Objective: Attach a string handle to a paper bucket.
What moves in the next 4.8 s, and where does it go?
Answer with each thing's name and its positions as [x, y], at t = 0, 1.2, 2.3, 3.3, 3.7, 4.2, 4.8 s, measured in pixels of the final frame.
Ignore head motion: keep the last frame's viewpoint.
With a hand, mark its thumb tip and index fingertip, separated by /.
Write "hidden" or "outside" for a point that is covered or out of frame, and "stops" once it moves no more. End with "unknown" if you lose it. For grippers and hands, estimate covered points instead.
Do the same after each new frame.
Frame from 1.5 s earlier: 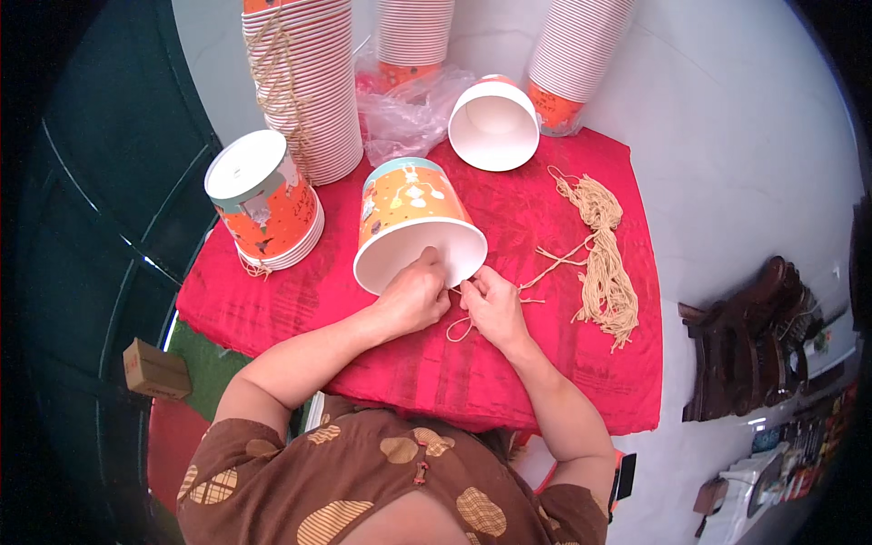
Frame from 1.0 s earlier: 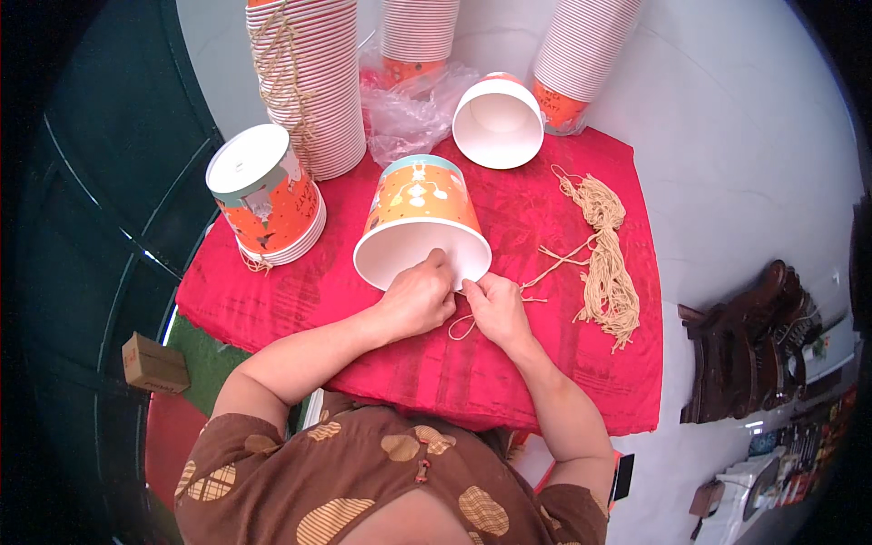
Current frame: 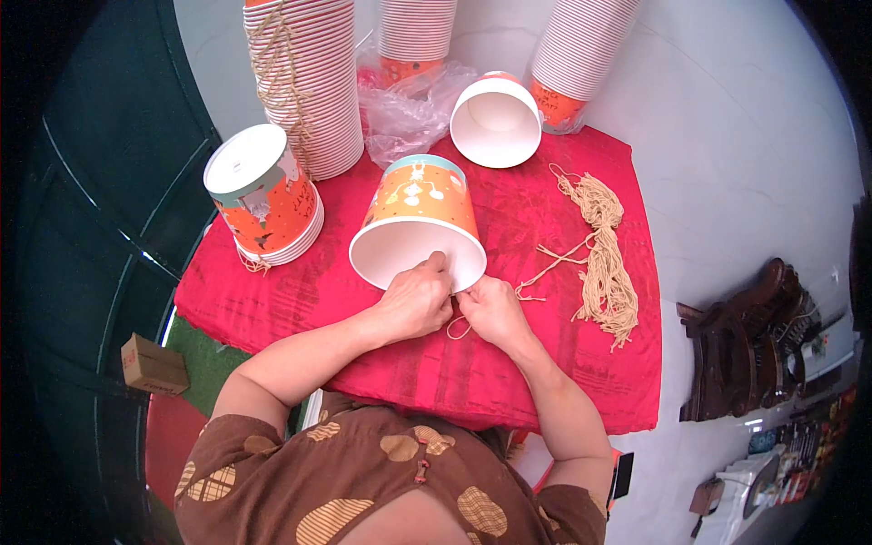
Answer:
orange printed paper bucket: [418, 226] [417, 225] [417, 225] [485, 218] [490, 222] [472, 220] [453, 203]
piece of tan twine: [451, 332] [451, 332] [450, 332] [480, 311] [495, 311] [492, 313] [494, 238]
left hand: [440, 301]/[437, 291] [443, 297]/[442, 288] [445, 275]/[439, 278] [466, 307]/[451, 305] [439, 250]/[420, 240] [418, 248]/[413, 250] [417, 237]/[425, 249]
right hand: [464, 292]/[461, 286] [464, 289]/[466, 286] [472, 294]/[465, 283] [549, 247]/[552, 256] [558, 243]/[561, 252] [522, 257]/[525, 251] [497, 274]/[495, 267]

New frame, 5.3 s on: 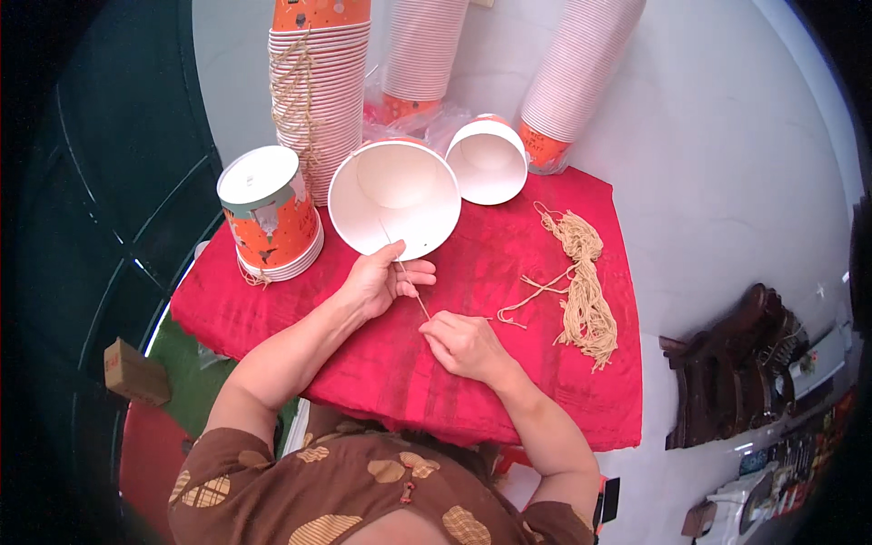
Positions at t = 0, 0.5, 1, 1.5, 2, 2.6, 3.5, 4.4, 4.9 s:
orange printed paper bucket: [394, 199] [403, 203] [419, 216] [427, 223] [419, 218] [421, 219] [433, 219] [444, 228] [447, 230]
piece of tan twine: [407, 278] [396, 302] [403, 311] [405, 312] [406, 306] [408, 304] [407, 317] [408, 324] [407, 326]
left hand: [398, 240]/[416, 250] [406, 247]/[417, 258] [418, 259]/[431, 273] [426, 265]/[439, 279] [418, 260]/[430, 271] [417, 259]/[431, 275] [412, 263]/[420, 301] [415, 268]/[423, 310] [419, 270]/[423, 312]
right hand: [429, 337]/[430, 330] [468, 305]/[465, 295] [480, 284]/[470, 276] [491, 280]/[477, 272] [468, 291]/[469, 291] [457, 291]/[462, 289] [464, 301]/[467, 301] [458, 304]/[462, 303] unknown

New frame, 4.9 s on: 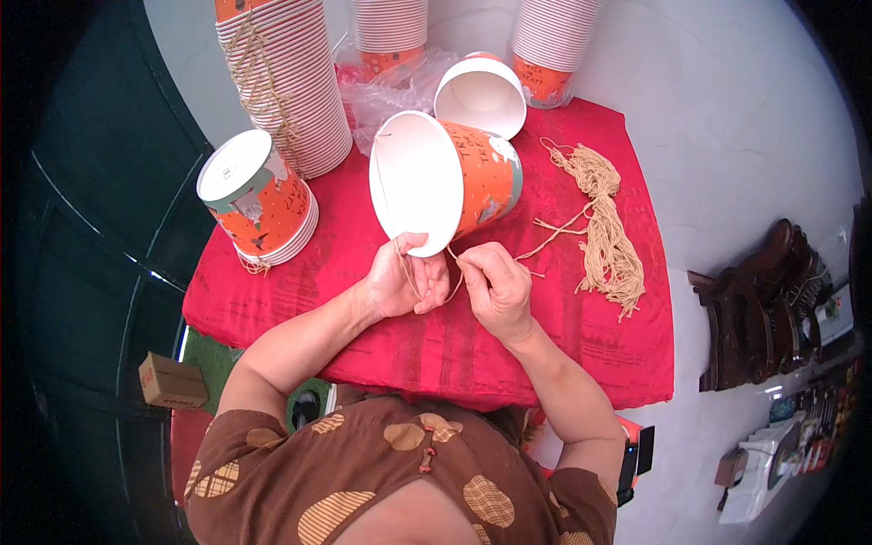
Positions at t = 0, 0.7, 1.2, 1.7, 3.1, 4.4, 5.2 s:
orange printed paper bucket: [443, 181] [443, 181] [445, 182] [444, 187] [459, 183] [407, 214] [406, 215]
piece of tan twine: [414, 290] [415, 291] [416, 292] [418, 288] [438, 230] [437, 262] [439, 256]
left hand: [419, 228]/[429, 272] [418, 227]/[429, 272] [419, 229]/[430, 274] [425, 234]/[437, 274] [440, 236]/[451, 261] [441, 261]/[440, 255] [440, 253]/[442, 258]

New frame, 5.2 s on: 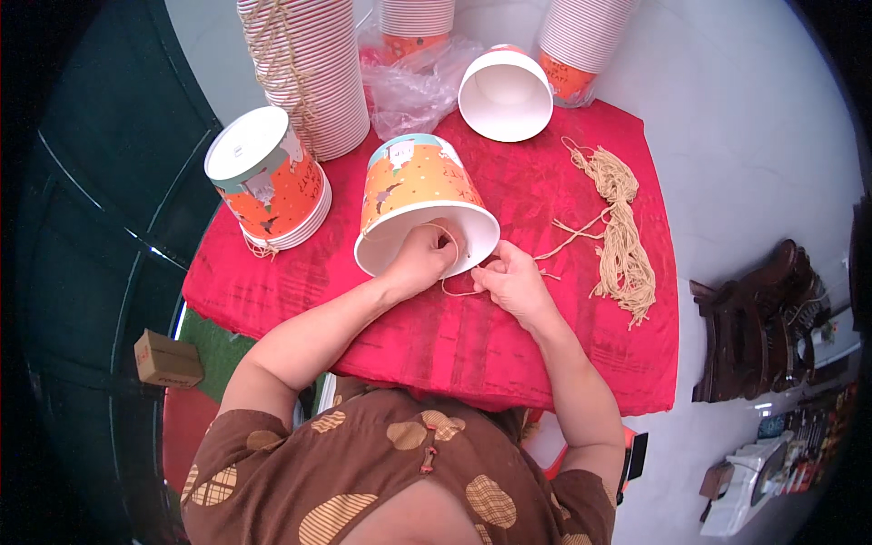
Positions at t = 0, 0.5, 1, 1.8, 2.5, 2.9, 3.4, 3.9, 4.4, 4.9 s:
orange printed paper bucket: [424, 206] [436, 204] [439, 203] [437, 203] [445, 204] [454, 204] stops
piece of tan twine: [455, 251] [461, 254] [464, 258] [452, 263] [465, 270] [470, 273] [460, 254] [461, 268] [467, 263] [467, 263]
left hand: [456, 247]/[457, 253] [465, 252]/[460, 255] [470, 252]/[469, 257] [468, 258]/[469, 260] [480, 263]/[477, 264] [479, 270]/[480, 267] [485, 277]/[477, 277] [483, 276]/[477, 278] [478, 266]/[483, 260] [477, 265]/[480, 256]
right hand: [476, 268]/[474, 257] [491, 250]/[497, 259] [487, 259]/[497, 265] [478, 292]/[480, 290] [481, 285]/[481, 286] [492, 271]/[488, 267] [497, 273]/[486, 261] [479, 301]/[463, 283] [489, 269]/[492, 252] [483, 272]/[492, 255]

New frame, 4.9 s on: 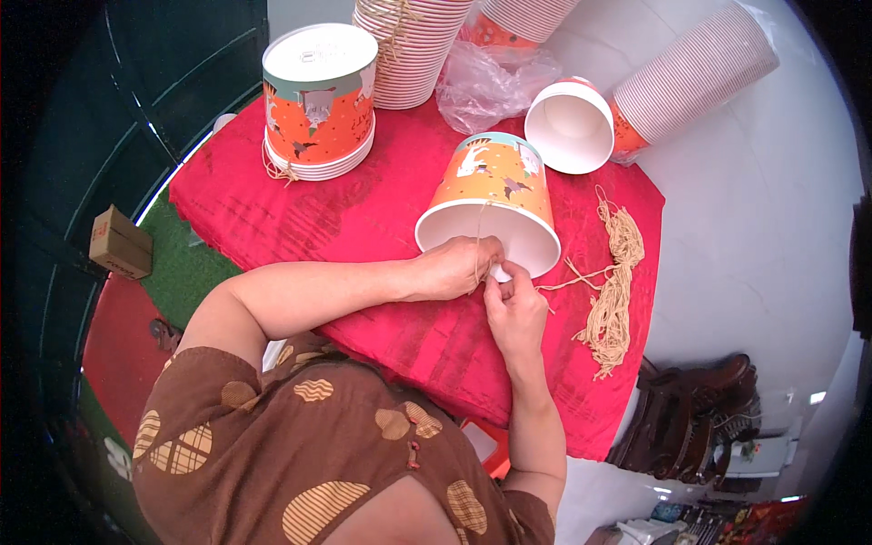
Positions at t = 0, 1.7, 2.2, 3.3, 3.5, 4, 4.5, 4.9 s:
orange printed paper bucket: [490, 207] [480, 199] [475, 197] [487, 200] stops
piece of tan twine: [477, 266] [470, 266] [466, 266] [471, 267] [472, 268] [469, 267] [465, 270] [458, 275]
left hand: [486, 271]/[492, 264] [478, 264]/[489, 263] [477, 270]/[487, 265] [475, 270]/[485, 258] [473, 270]/[481, 257] [468, 263]/[469, 251] [478, 267]/[483, 254] [479, 269]/[488, 259]
right hand: [489, 279]/[502, 267] [486, 279]/[489, 284] [485, 280]/[489, 282] [495, 268]/[495, 258] [495, 267]/[495, 257] [494, 265]/[495, 255] [499, 267]/[498, 251] [497, 272]/[496, 263]

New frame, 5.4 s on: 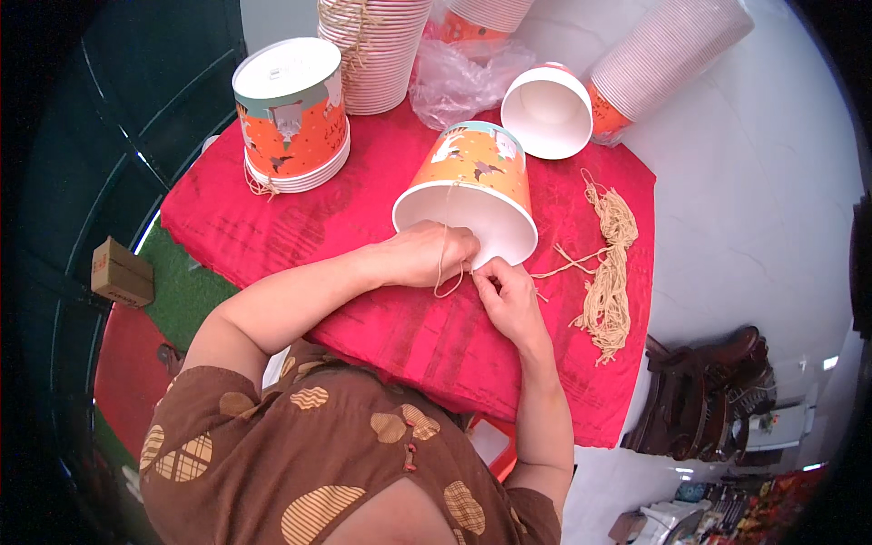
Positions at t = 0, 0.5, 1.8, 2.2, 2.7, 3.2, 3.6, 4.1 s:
left hand: [464, 266]/[460, 258] [451, 257]/[446, 253] [474, 272]/[461, 269] [465, 275]/[463, 271] [466, 275]/[464, 269] [463, 276]/[460, 269] [463, 286]/[457, 271] [462, 272]/[460, 268]
right hand: [480, 276]/[483, 272] [482, 283]/[485, 281] [480, 280]/[478, 276] [476, 281]/[480, 281] [474, 278]/[476, 279] [462, 288]/[484, 271] [453, 293]/[466, 278] [469, 284]/[478, 282]

